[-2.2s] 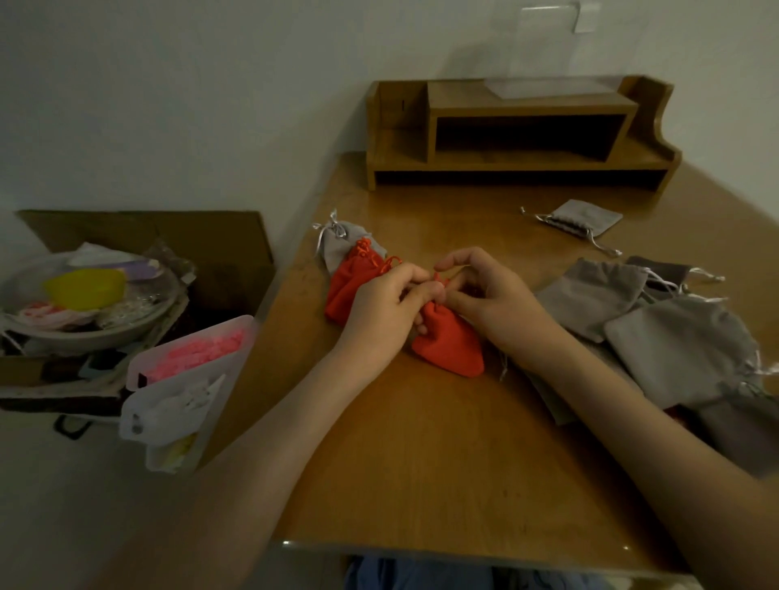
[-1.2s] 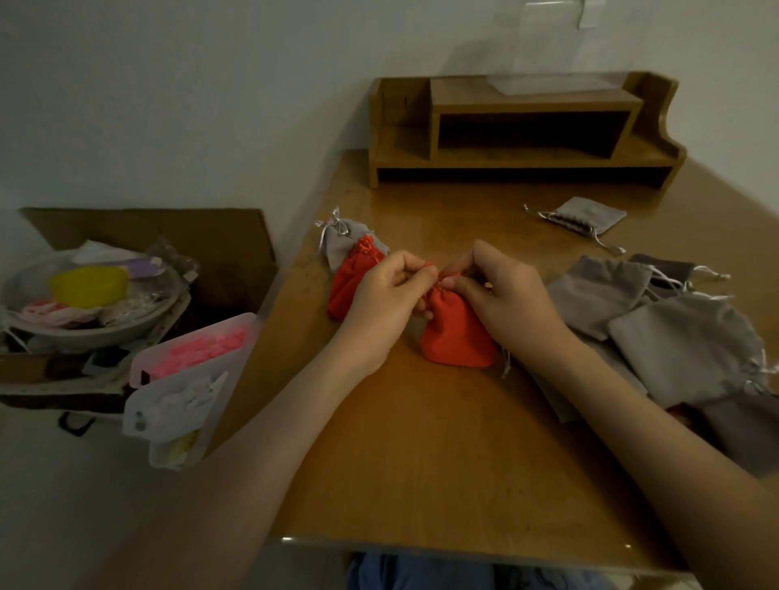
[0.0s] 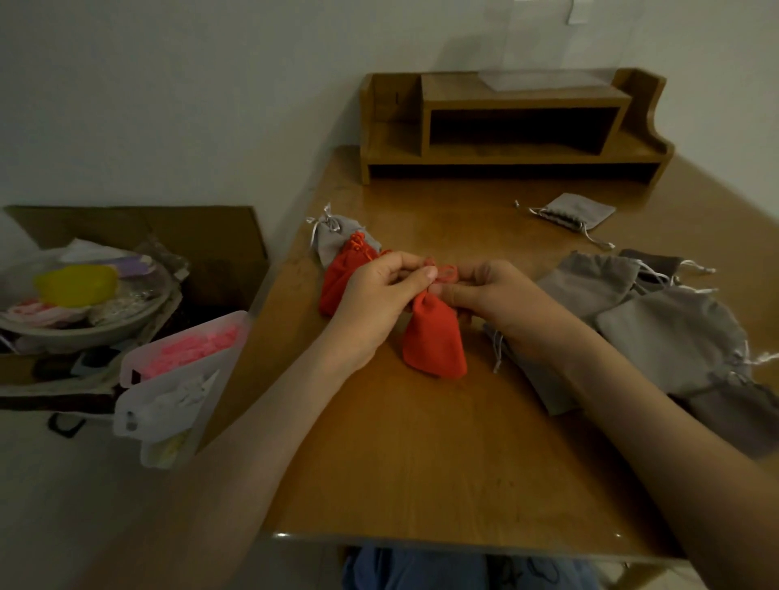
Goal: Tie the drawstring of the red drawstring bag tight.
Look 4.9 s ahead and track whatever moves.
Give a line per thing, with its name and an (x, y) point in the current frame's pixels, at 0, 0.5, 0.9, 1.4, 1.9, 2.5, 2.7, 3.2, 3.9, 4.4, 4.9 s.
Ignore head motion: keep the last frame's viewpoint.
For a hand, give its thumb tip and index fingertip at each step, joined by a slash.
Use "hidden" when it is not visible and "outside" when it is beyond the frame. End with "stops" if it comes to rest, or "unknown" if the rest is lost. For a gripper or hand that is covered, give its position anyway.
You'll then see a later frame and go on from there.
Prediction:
red drawstring bag: (433, 335) (433, 332) (441, 325) (451, 330) (448, 342) (441, 329) (451, 319) (442, 330) (444, 325) (439, 335) (435, 330)
left hand: (434, 271)/(440, 266) (420, 271)/(428, 281) (432, 259)/(441, 256) (440, 269)/(443, 267) (427, 304)/(424, 308) (420, 287)/(419, 288) (425, 280)/(419, 285) (428, 273)/(427, 277) (430, 282)/(433, 278) (424, 288)/(420, 289) (422, 270)/(415, 271)
right hand: (429, 289)/(420, 292) (432, 282)/(430, 279) (437, 274)/(427, 279) (439, 282)/(429, 290) (433, 305)/(428, 312) (431, 280)/(430, 294) (433, 270)/(430, 280) (430, 284)/(424, 284) (436, 282)/(434, 294) (430, 292)/(432, 305) (425, 285)/(423, 292)

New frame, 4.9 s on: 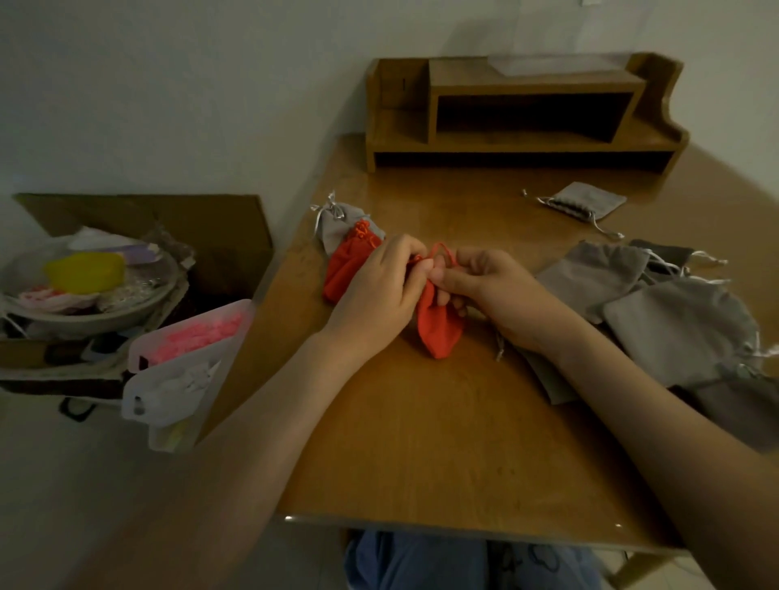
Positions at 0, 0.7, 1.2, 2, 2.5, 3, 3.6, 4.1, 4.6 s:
red drawstring bag: (438, 319) (462, 312) (449, 309) (432, 322) (437, 339) (431, 315) (419, 311) (421, 324) (436, 317)
left hand: (426, 258)/(419, 259) (435, 261)/(445, 267) (436, 257)/(434, 275) (409, 224)/(412, 255) (423, 231)/(432, 249) (439, 249)/(460, 243) (432, 239)/(452, 245) (442, 261)/(460, 274) (424, 247)/(452, 261)
right hand: (429, 273)/(427, 280) (444, 269)/(429, 279) (439, 260)/(434, 274) (496, 252)/(477, 234) (430, 264)/(428, 270) (436, 252)/(434, 246) (442, 244)/(422, 226) (440, 253)/(439, 250) (453, 245)/(450, 249)

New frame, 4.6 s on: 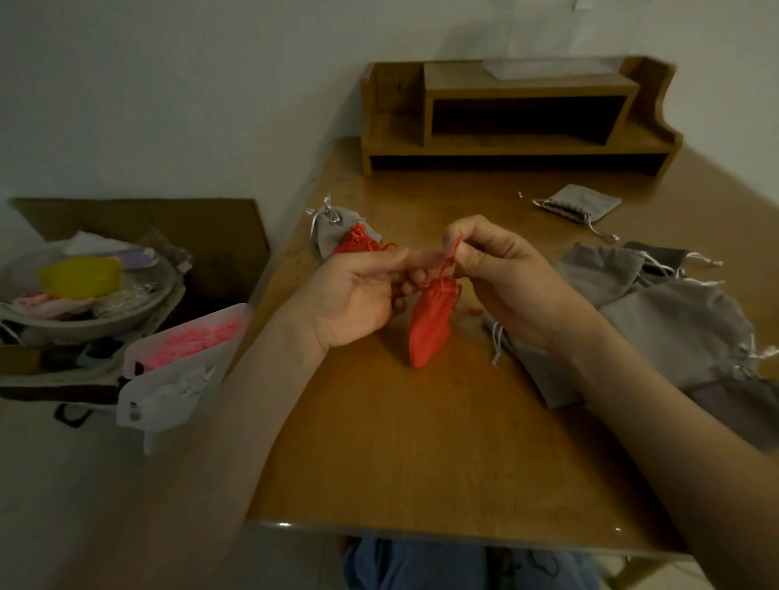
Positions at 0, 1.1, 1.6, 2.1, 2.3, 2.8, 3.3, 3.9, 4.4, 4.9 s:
red drawstring bag: (431, 321) (436, 309) (434, 290) (444, 302) (447, 302) (422, 293) (436, 293) (428, 323) (431, 330) (450, 329)
left hand: (418, 252)/(447, 265) (424, 251)/(430, 251) (424, 250)/(428, 255) (442, 271)/(455, 270) (432, 257)/(456, 273) (423, 250)/(409, 256) (420, 239)/(403, 249) (423, 253)/(423, 266) (419, 262)/(430, 280) (424, 270)/(432, 294)
right hand: (447, 249)/(444, 253) (410, 285)/(422, 248) (430, 249)/(436, 248) (440, 250)/(433, 257) (446, 248)/(440, 255) (417, 261)/(445, 238) (442, 265)/(435, 242) (443, 263)/(449, 287) (439, 265)/(424, 267) (432, 269)/(422, 265)

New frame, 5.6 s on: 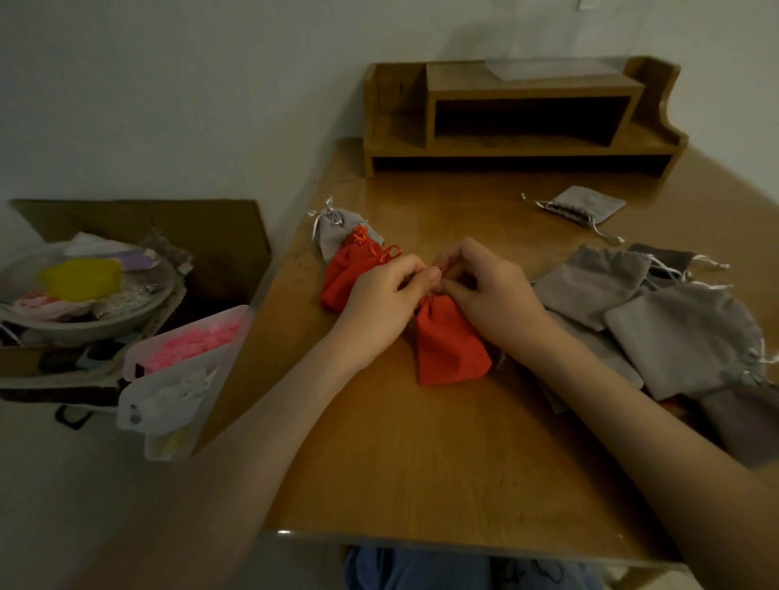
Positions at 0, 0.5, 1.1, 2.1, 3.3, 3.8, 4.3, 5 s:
red drawstring bag: (448, 341) (451, 333) (434, 327) (449, 329) (438, 313) (449, 326) (444, 318) (449, 303)
left hand: (437, 268)/(438, 292) (425, 263)/(437, 288) (436, 256)/(447, 261) (429, 288)/(431, 290) (432, 250)/(422, 257) (428, 263)/(428, 267) (433, 264)/(431, 267) (397, 258)/(401, 263)
right hand: (434, 280)/(433, 264) (435, 275)/(439, 267) (427, 281)/(416, 289) (432, 284)/(428, 292) (440, 253)/(431, 272) (445, 269)/(445, 272) (445, 265)/(439, 253) (469, 252)/(465, 260)

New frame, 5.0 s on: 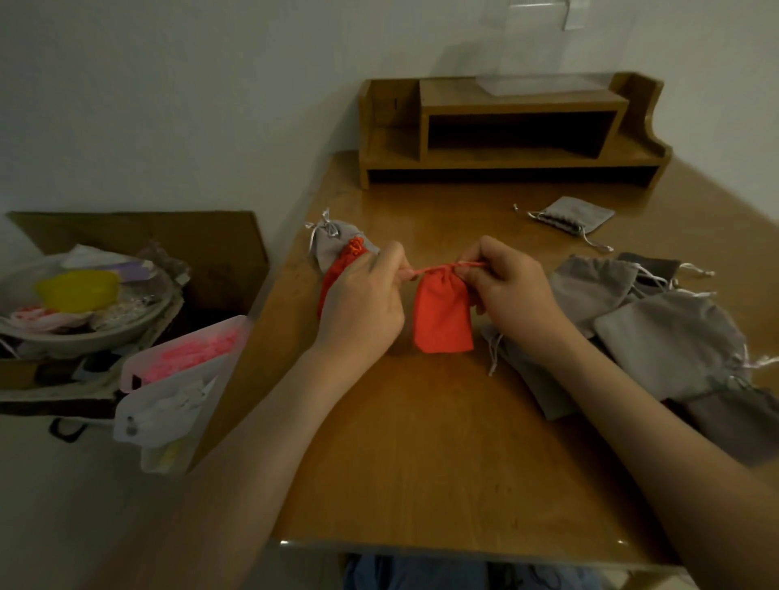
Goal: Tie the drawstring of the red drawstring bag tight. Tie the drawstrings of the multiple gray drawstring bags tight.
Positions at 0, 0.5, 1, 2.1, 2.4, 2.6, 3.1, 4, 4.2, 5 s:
red drawstring bag: (442, 313) (406, 320) (375, 295) (329, 288) stops
gray drawstring bag: (589, 288) (589, 288) (589, 288) (435, 269) (440, 295) (433, 304) (456, 318) (447, 292) (443, 296) (467, 353)
left hand: (392, 269)/(396, 273) (433, 275)/(401, 258) (373, 286)/(361, 250) (427, 264)/(431, 283) (425, 268)/(418, 292) (422, 260)/(421, 267) (405, 257)/(412, 272) (401, 255)/(399, 289) (411, 258)/(406, 285) (430, 283)/(434, 271)
right hand: (462, 262)/(458, 270) (424, 287)/(423, 251) (484, 291)/(490, 254) (419, 297)/(416, 250) (471, 241)/(473, 213) (449, 269)/(440, 281) (446, 273)/(434, 264) (504, 228)/(495, 210) (487, 230)/(480, 209) (445, 260)/(440, 257)

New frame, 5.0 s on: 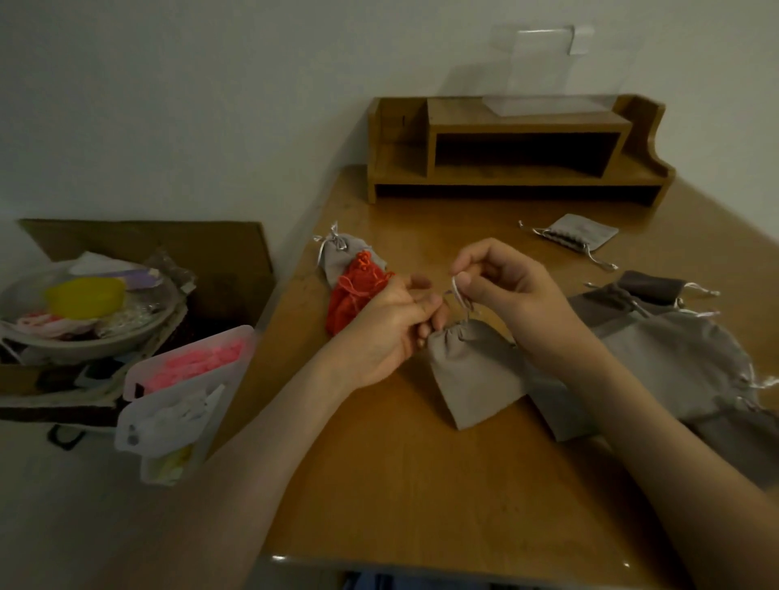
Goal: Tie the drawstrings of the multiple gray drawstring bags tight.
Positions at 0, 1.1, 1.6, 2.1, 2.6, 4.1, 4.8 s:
gray drawstring bag: (476, 371) (480, 368) (492, 367) (455, 367) (450, 324) (456, 356) (464, 359)
left hand: (438, 299)/(442, 286) (441, 292)/(446, 292) (454, 304)/(456, 303) (436, 298)/(433, 300) (404, 274)/(416, 278) (425, 276)/(433, 270) (439, 287)/(458, 298)
right hand: (454, 277)/(449, 274) (437, 308)/(438, 316) (450, 289)/(452, 317) (438, 312)/(425, 316) (490, 262)/(474, 274) (444, 283)/(430, 282) (444, 287)/(452, 290)

